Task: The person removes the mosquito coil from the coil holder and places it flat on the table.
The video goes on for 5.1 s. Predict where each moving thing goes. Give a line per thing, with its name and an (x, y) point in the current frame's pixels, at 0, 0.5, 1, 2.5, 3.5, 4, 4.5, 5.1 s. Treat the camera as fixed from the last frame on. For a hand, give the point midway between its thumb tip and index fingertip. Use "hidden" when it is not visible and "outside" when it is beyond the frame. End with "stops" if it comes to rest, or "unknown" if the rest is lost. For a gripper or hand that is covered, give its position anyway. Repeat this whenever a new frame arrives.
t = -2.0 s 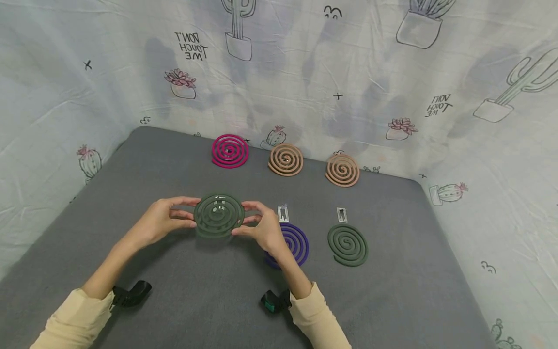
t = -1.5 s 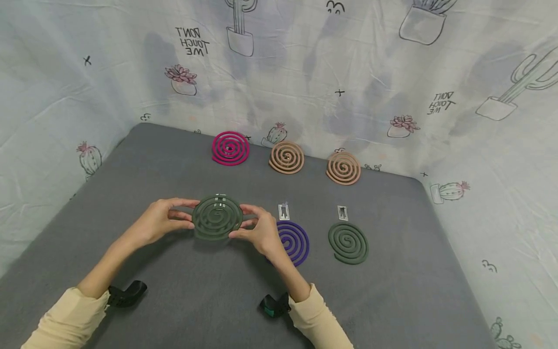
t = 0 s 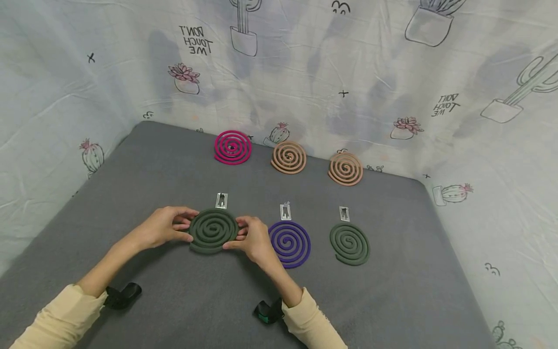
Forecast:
left hand: (190, 229) (191, 231) (190, 230) (193, 230) (186, 194) (186, 143) (200, 143) (210, 147)
right hand: (225, 235) (225, 237) (226, 237) (228, 239) (242, 205) (251, 153) (245, 152) (245, 151)

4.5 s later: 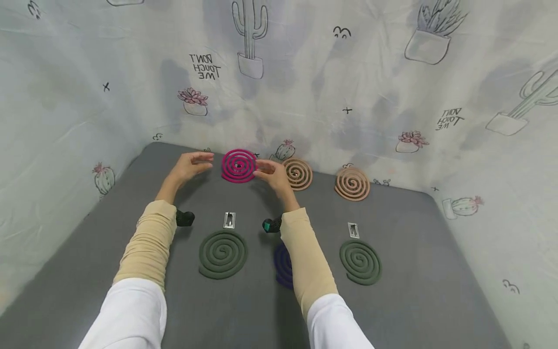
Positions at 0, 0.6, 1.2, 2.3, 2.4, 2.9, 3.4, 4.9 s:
magenta mosquito coil: (239, 166) (240, 166) (240, 164) (242, 166) (242, 167) (243, 169) (241, 173) (237, 185)
left hand: (208, 160) (218, 164) (220, 164) (221, 166) (220, 168) (221, 167) (220, 170) (214, 185)
right hand: (252, 168) (252, 167) (250, 170) (253, 169) (254, 169) (254, 172) (253, 176) (247, 188)

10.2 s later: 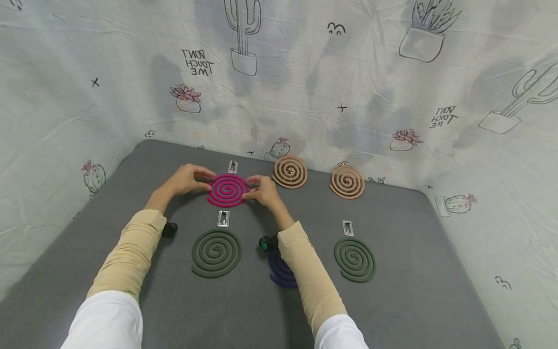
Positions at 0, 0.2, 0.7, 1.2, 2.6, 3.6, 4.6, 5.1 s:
left hand: (208, 184) (213, 182) (237, 178) (264, 173) (275, 165) (273, 168) (277, 174) (277, 173)
right hand: (241, 189) (246, 183) (258, 177) (286, 175) (304, 176) stops

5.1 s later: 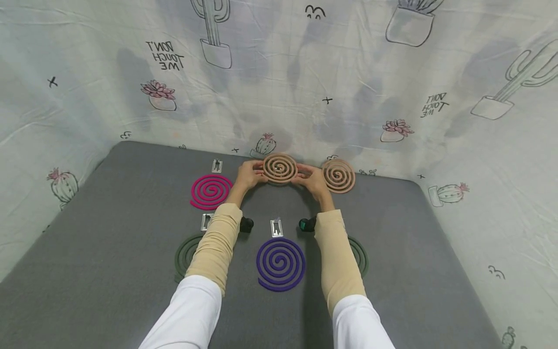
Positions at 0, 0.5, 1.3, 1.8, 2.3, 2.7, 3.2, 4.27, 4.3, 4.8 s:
tan mosquito coil: (280, 168) (280, 167) (280, 166) (279, 166) (280, 168) (281, 171) (281, 173) (280, 181) (280, 182) (280, 187)
left hand: (262, 171) (262, 170) (262, 169) (261, 169) (262, 171) (262, 169) (262, 169) (260, 178) (260, 179) (261, 184)
right hand: (291, 172) (290, 171) (291, 171) (291, 170) (293, 172) (294, 176) (295, 178) (294, 185) (294, 186) (295, 191)

